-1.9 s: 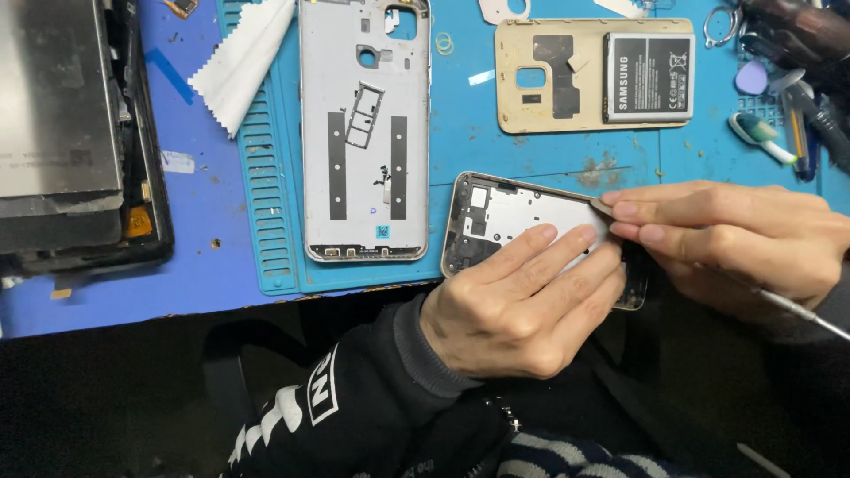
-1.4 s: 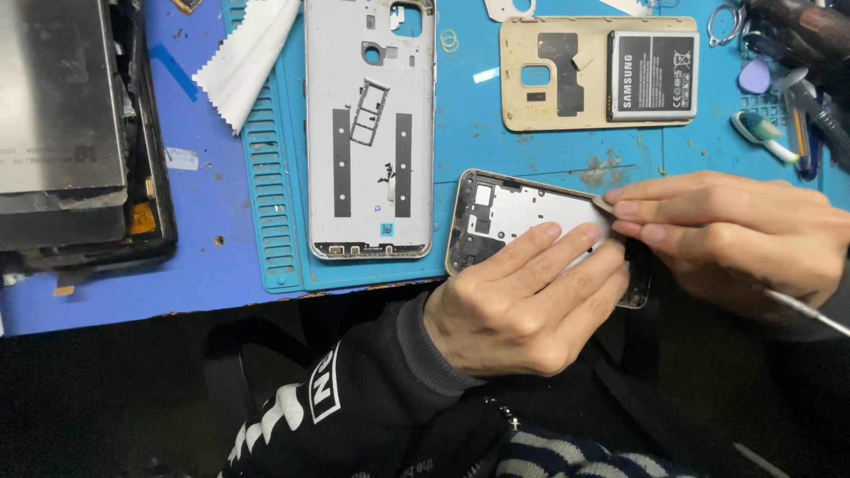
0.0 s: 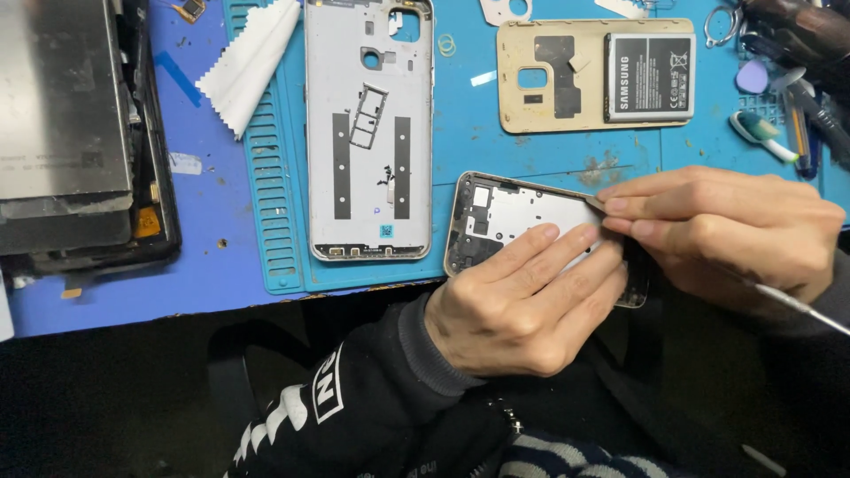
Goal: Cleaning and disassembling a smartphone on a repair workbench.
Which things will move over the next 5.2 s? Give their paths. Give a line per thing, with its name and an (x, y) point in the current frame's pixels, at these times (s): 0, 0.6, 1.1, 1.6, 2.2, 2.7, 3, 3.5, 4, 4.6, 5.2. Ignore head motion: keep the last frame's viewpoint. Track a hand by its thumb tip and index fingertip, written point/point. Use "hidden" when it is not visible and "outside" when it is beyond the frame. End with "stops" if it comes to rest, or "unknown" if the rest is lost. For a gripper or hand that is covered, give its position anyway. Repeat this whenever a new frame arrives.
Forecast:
double-ended metal pry tool: (741, 279) (716, 275) (729, 273) (731, 275) (722, 275) (715, 281) (727, 280) (725, 277) (731, 276) (714, 282) (749, 263)
right hand: (633, 241)/(633, 228) (620, 238)/(622, 222) (627, 228)/(629, 218) (623, 231)/(627, 220) (624, 242)/(628, 224) (621, 246)/(622, 224) (635, 235)/(633, 219) (624, 228)/(622, 216) (622, 233)/(626, 220) (616, 226)/(616, 215) (639, 223)/(652, 214)

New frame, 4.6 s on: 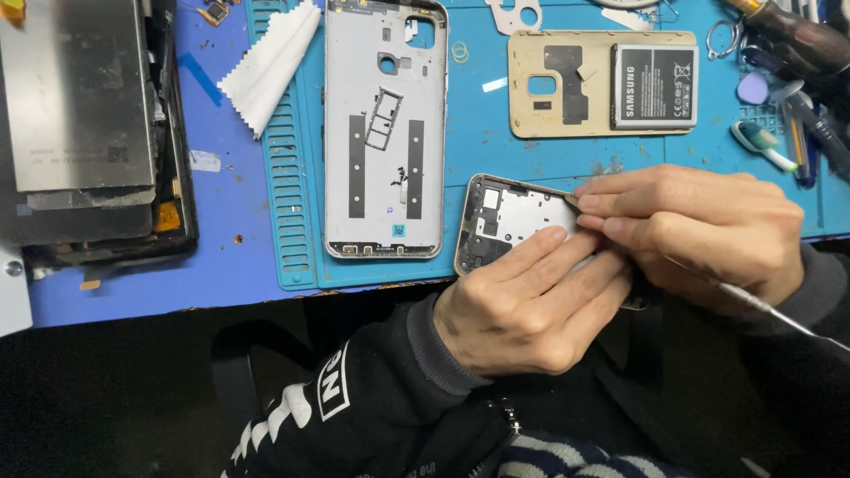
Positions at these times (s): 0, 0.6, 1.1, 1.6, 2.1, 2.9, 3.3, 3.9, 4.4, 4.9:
double-ended metal pry tool: (715, 281) (748, 264) (676, 197) (634, 227) (760, 207) (802, 177) (765, 232) (747, 296) (733, 303) (718, 298)
left hand: (596, 292)/(606, 267) (591, 290)/(612, 266) (591, 293)/(611, 266) (586, 299)/(611, 267) (591, 292)/(613, 268) (588, 290)/(615, 267) (574, 301)/(588, 258) (555, 294)/(580, 262) stops
right hand: (619, 227)/(619, 216) (641, 224)/(654, 216) (595, 206)/(593, 174) (583, 202)/(594, 186) (687, 172)/(719, 193) (713, 191)/(701, 189) (655, 203)/(690, 193) (650, 253)/(634, 236) (635, 255)/(626, 244) (635, 258)/(632, 242)

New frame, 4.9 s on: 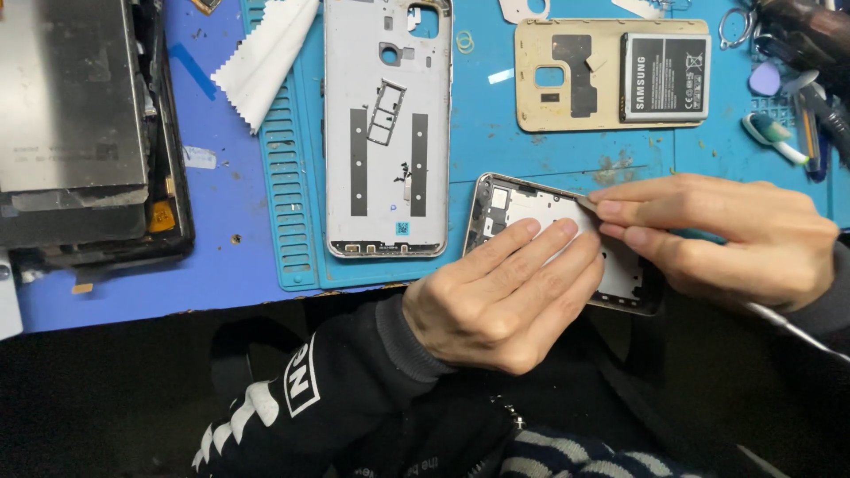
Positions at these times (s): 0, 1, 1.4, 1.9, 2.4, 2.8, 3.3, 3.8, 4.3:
double-ended metal pry tool: (732, 293) (726, 283) (746, 291) (745, 288) (742, 288) (723, 285) (734, 290) (741, 292) (753, 295)
right hand: (646, 251)/(644, 234) (641, 247)/(629, 233) (646, 253)/(639, 233) (643, 247)/(640, 235) (645, 244)/(639, 233) (637, 252)/(630, 233) (633, 238)/(627, 225) (629, 230)/(621, 222) (651, 243)/(640, 227)

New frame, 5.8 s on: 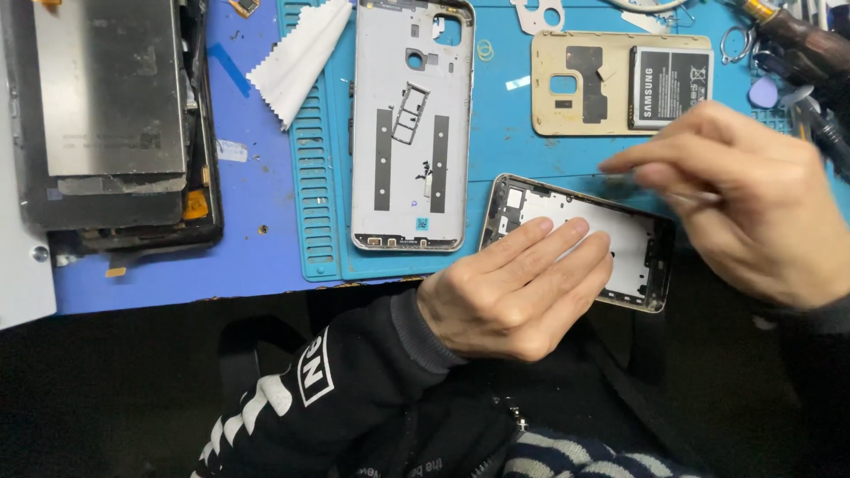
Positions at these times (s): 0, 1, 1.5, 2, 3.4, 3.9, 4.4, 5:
double-ended metal pry tool: (717, 199) (658, 229) (733, 199) (798, 174) (755, 280) (756, 270) (740, 269) (753, 266)
right hand: (666, 187)/(645, 163) (614, 196)/(620, 181) (674, 182)/(707, 170) (735, 166)/(708, 168) (638, 243)/(635, 227) (643, 227)/(629, 218) (634, 225)/(632, 217) (631, 221)/(625, 216)

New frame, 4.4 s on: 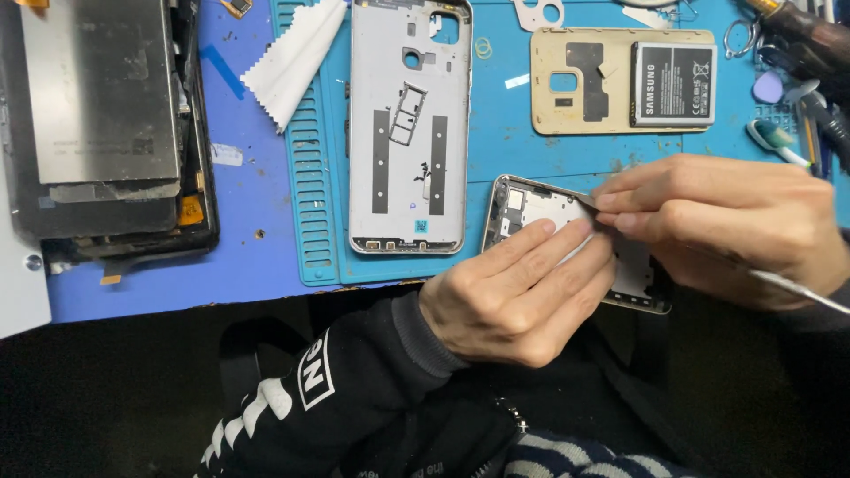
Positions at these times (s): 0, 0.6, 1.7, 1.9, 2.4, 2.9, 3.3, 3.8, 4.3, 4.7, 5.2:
double-ended metal pry tool: (745, 268) (758, 266) (733, 271) (712, 268) (746, 264) (756, 267) (735, 251) (835, 200) (753, 271) (762, 285) (730, 274)
right hand: (636, 224)/(633, 216) (633, 220)/(626, 216) (632, 231)/(628, 218) (624, 235)/(622, 217) (631, 227)/(628, 216) (638, 225)/(629, 217) (643, 221)/(634, 208) (705, 196)/(730, 186) (645, 221)/(673, 219) (666, 251)/(652, 233) (633, 218)/(623, 214)

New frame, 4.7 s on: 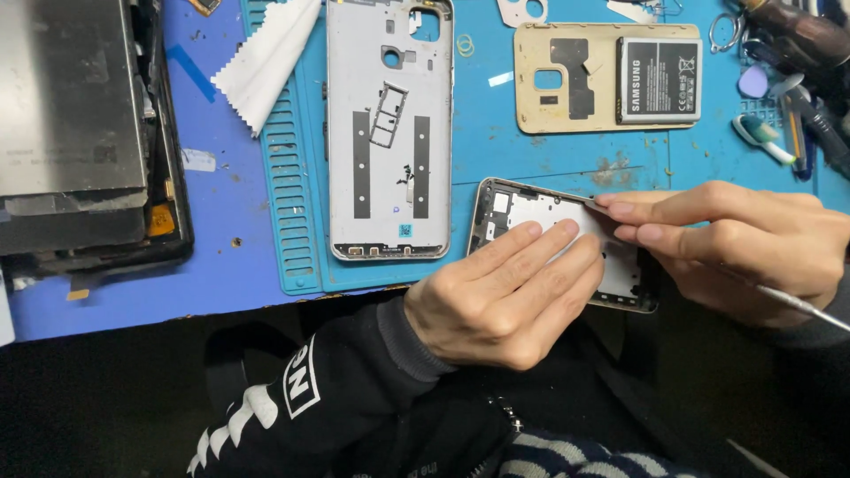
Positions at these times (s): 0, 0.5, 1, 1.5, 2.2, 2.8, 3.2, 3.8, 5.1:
open smartphone frame with silver plate: (566, 244) (563, 245) (561, 244) (564, 245) (567, 244) (566, 243) (561, 242) (568, 251) (596, 238)
double-ended metal pry tool: (749, 283) (709, 275) (709, 281) (711, 296) (735, 298) (705, 301) (703, 305) (736, 205) (751, 176)
left hand: (561, 280)/(588, 252) (558, 283)/(581, 254) (561, 278)/(581, 254) (563, 284)/(585, 257) (560, 283)/(585, 254) (560, 285)/(584, 255) (560, 285)/(582, 252) (574, 285)/(591, 262) (591, 261)/(628, 244)
right hand: (653, 250)/(639, 232) (619, 218)/(609, 214) (627, 236)/(624, 229) (619, 242)/(614, 228) (625, 235)/(615, 222) (617, 243)/(607, 221) (603, 239)/(604, 226) (740, 216)/(744, 190) outside

